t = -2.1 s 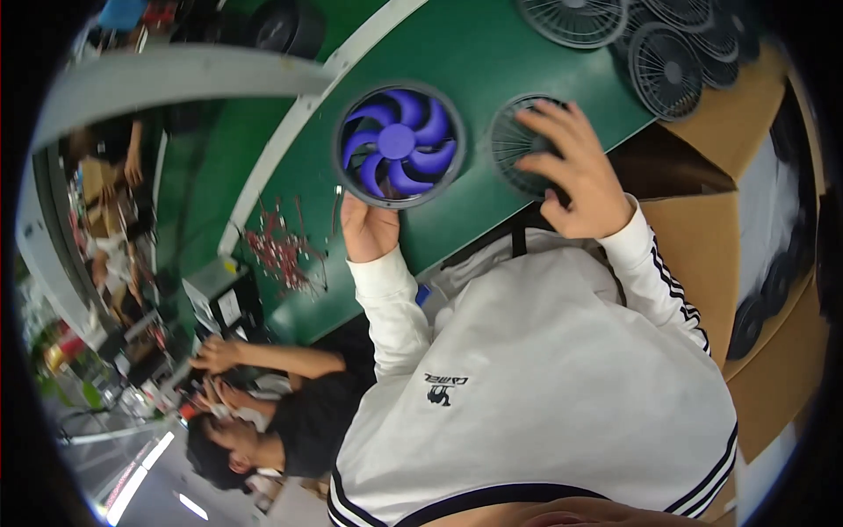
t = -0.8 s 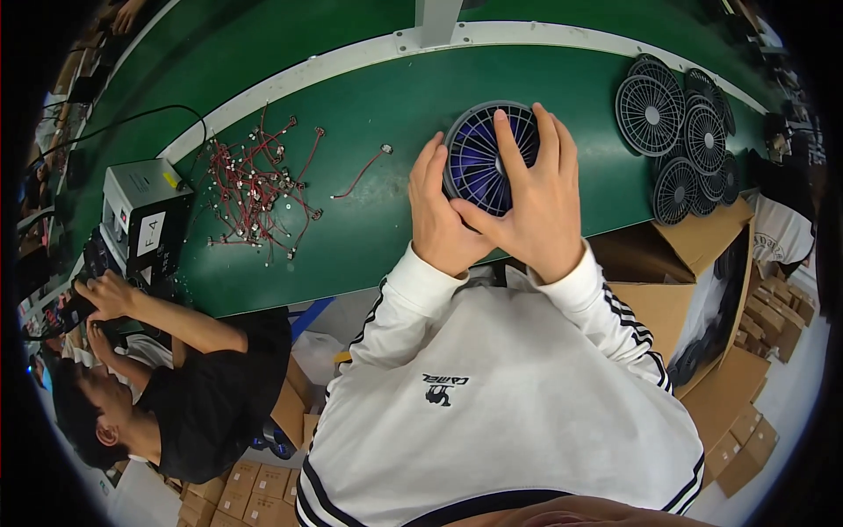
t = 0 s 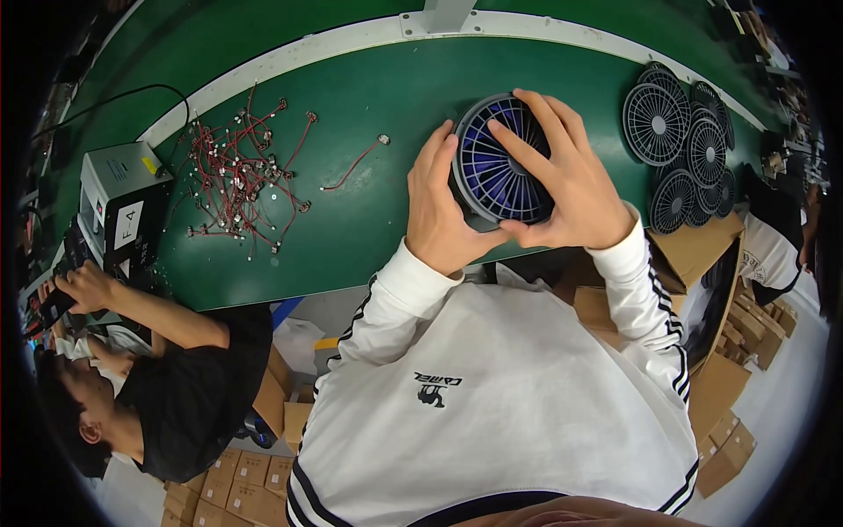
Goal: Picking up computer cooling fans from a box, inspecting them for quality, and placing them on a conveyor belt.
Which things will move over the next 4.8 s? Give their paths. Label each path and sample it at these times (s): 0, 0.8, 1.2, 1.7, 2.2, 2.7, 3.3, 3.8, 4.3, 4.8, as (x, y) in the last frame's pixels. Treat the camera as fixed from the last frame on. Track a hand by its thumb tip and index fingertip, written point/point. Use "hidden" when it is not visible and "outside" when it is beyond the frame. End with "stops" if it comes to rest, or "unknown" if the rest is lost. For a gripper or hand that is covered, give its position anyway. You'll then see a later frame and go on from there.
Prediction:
gray fan with purple blades: (506, 161) (491, 157) (442, 139) outside outside stops
gray fan with purple blades: hidden hidden hidden outside outside (594, 72) (550, 176) (552, 161) stops
round gray fan grille: (510, 158) (496, 155) (447, 133) outside outside stops
round gray fan grille: (656, 124) (656, 124) (660, 125) (589, 147) (569, 166) (580, 188) (609, 180) (555, 156) stops
left hand: (522, 219)/(453, 134) (514, 211)/(453, 141) (471, 198)/(402, 132) outside (542, 20)/outside (543, 49)/(535, 31) (479, 204)/(486, 159) (550, 217)/(518, 132) (547, 215)/(511, 121) (545, 211)/(536, 125)
right hand: (511, 218)/(499, 125) (482, 208)/(473, 135) (614, 110)/(655, 90) (556, 175)/(590, 150) (563, 212)/(578, 181) (570, 217)/(610, 168) (582, 207)/(631, 160) (523, 200)/(587, 128) (524, 203)/(573, 126) (532, 201)/(554, 128)

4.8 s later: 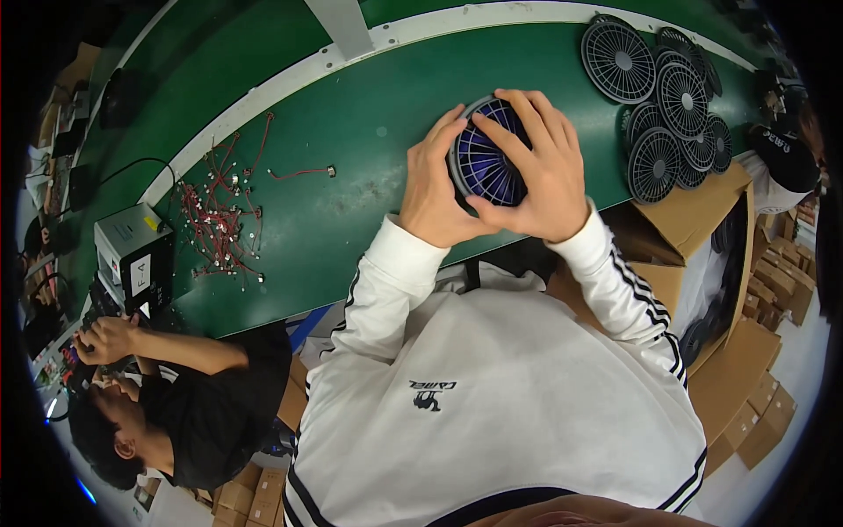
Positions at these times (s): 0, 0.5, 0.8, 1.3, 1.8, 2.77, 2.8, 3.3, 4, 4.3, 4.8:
gray fan with purple blades: (498, 155) (529, 87) outside outside outside stops
gray fan with purple blades: hidden hidden outside outside (556, 91) (489, 170) (480, 166) (450, 166) (445, 187) (442, 182) (325, 136)
round gray fan grille: (503, 153) (520, 78) outside hidden hidden hidden hidden hidden hidden hidden outside
round gray fan grille: (620, 61) (623, 63) (578, 112) (591, 130) (585, 146) (603, 141) (605, 138) (577, 115) (451, 183) (446, 178) (313, 125)
left hand: (505, 205)/(466, 121) (518, 144)/(476, 60) outside outside (421, 81)/(419, 49) (451, 174)/(421, 115) (441, 166)/(409, 110) (470, 224)/(382, 127) (480, 229)/(407, 124) (477, 226)/(414, 132) (330, 184)/(256, 132)
right hand: (478, 197)/(480, 119) (578, 94)/(612, 67) (548, 153)/(570, 127) (556, 181)/(566, 164) (569, 168)/(587, 145) (581, 164)/(615, 109) (575, 163)/(608, 106) (555, 133)/(585, 83) (472, 233)/(426, 164) (463, 228)/(424, 162) (620, 131)/(653, 114)

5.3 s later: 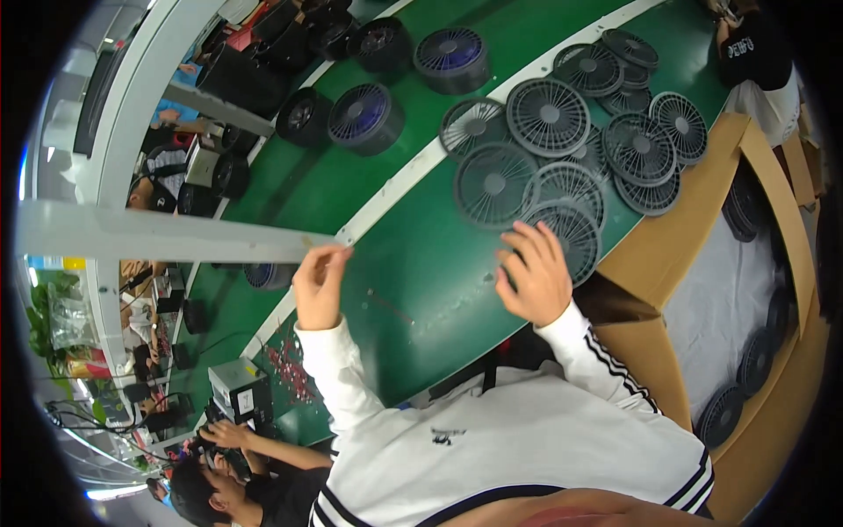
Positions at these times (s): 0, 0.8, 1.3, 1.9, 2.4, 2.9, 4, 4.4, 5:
gray fan with purple blades: (306, 116) (342, 196) (430, 297) (418, 312) (407, 324) (408, 326) (391, 345) (391, 347) (399, 341)
round gray fan grille: (558, 244) (550, 232) (515, 288) (515, 287) (483, 311) (481, 301) (410, 331) stops
left hand: (320, 258)/(312, 248) (324, 223)/(321, 216) (379, 324)/(383, 306) (382, 329)/(362, 309) (372, 348)/(356, 327) (370, 354)/(358, 328) (440, 369)/(361, 323) (439, 372)/(363, 323) (436, 369)/(369, 325)
right hand: (503, 273)/(503, 256) (523, 289)/(524, 263) (515, 320)/(513, 276) (517, 318)/(517, 267) (513, 334)/(492, 292) (491, 333)/(477, 282) (436, 365)/(380, 344) (432, 372)/(379, 344) (408, 369)/(373, 321)

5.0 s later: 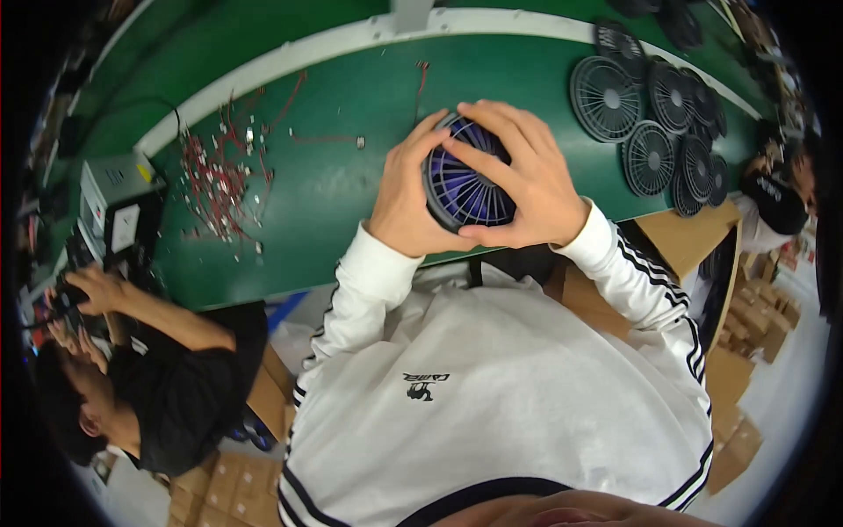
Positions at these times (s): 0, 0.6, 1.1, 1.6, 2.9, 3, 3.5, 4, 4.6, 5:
gray fan with purple blades: (472, 177) outside stops
gray fan with purple blades: hidden hidden outside hidden (481, 180) (482, 178) (471, 169) (487, 166) (238, 19) outside
round gray fan grille: (476, 174) outside stops
round gray fan grille: (609, 99) (588, 131) (594, 144) (606, 149) (523, 188) (494, 180) (477, 164) (488, 163) (226, 15) outside
round gray fan grille: (651, 158) (651, 158) (651, 158) (651, 158) (651, 158) (651, 158) (651, 158) (651, 158) (619, 159) (614, 161)
left hand: (485, 233)/(450, 136) (274, 37)/(245, 30) outside outside (492, 224)/(405, 138) (494, 214)/(411, 130) (493, 216)/(434, 126) (483, 221)/(445, 140) (235, 44)/(205, 42) outside
right hand: (476, 220)/(467, 133) (558, 173)/(583, 137) (566, 190)/(578, 168) (578, 181)/(587, 176) (516, 232)/(518, 134) (503, 228)/(479, 139) (512, 217)/(452, 164) (486, 187)/(481, 125) (579, 178)/(609, 153) (573, 183)/(600, 159)

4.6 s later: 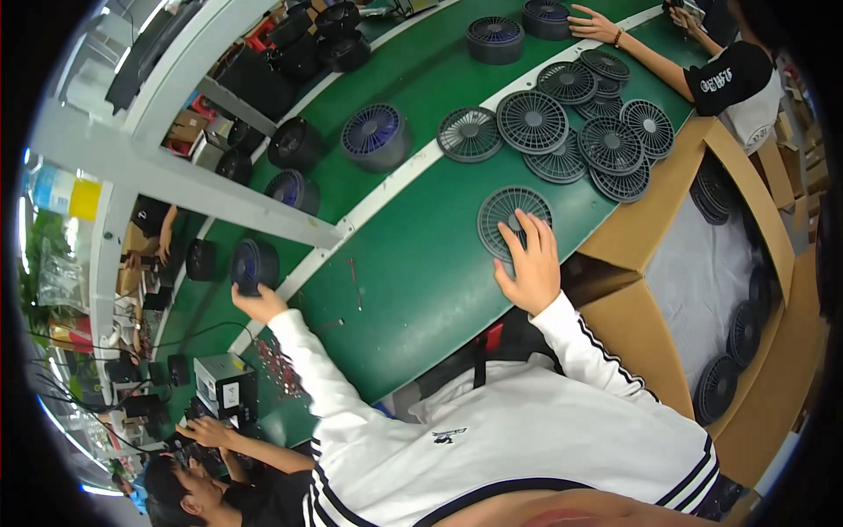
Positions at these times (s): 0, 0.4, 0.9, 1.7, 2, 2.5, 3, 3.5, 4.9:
gray fan with purple blades: (295, 144) (294, 142) (297, 106) (413, 301) (409, 298) (401, 303) (386, 310) (382, 315) (306, 193)
round gray fan grille: (246, 266) (263, 258) stops
round gray fan grille: (515, 224) (521, 226) (523, 229) (494, 271) (497, 265) (474, 257) (381, 309) (375, 314) (301, 190)
left hand: (262, 278)/(244, 281) (332, 128)/(321, 119) (297, 125)/(285, 122) (388, 331)/(369, 307) (381, 322)/(362, 299) (391, 321)/(360, 289) (444, 329)/(363, 290) (443, 333)/(376, 301) (239, 224)/(230, 227)
right hand: (505, 260)/(511, 224) (503, 267)/(509, 233) (490, 270)/(499, 237) (494, 294)/(499, 241) (507, 278)/(513, 222) (495, 292)/(478, 223) (438, 333)/(384, 302) (412, 337)/(383, 300) (517, 200)/(516, 157)

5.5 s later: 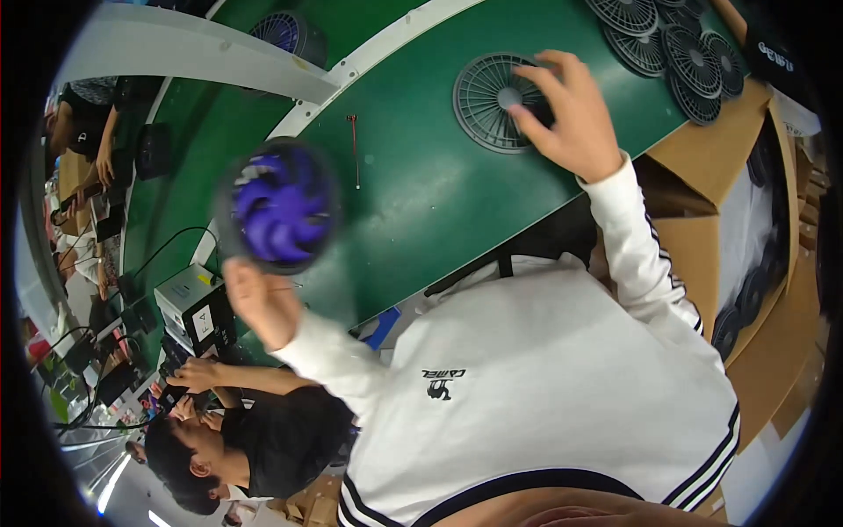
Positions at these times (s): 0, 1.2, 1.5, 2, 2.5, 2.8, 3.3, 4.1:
gray fan with purple blades: (279, 207) (395, 184) (423, 177) (442, 184) (447, 187) (445, 179) (213, 176) (259, 65)
round gray fan grille: (504, 100) (563, 103) (565, 105) (544, 104) (457, 177) (450, 171) (196, 181) (250, 62)
round gray fan grille: hidden (616, 2) (616, 2) (616, 2) (616, 2) (616, 2) (619, 26) (558, 80)
left hand: (247, 265)/(238, 249) (370, 193)/(330, 172) (377, 195)/(341, 167) (392, 210)/(356, 176) (471, 249)/(374, 186) (472, 236)/(391, 186) (227, 189)/(200, 201) (169, 160)/(153, 167)
right hand: (521, 115)/(528, 76) (537, 144)/(571, 78) (539, 141)/(581, 85) (513, 165)/(537, 76) (454, 253)/(406, 176) (432, 238)/(410, 166) (575, 65)/(591, 43) (566, 144)/(569, 95)

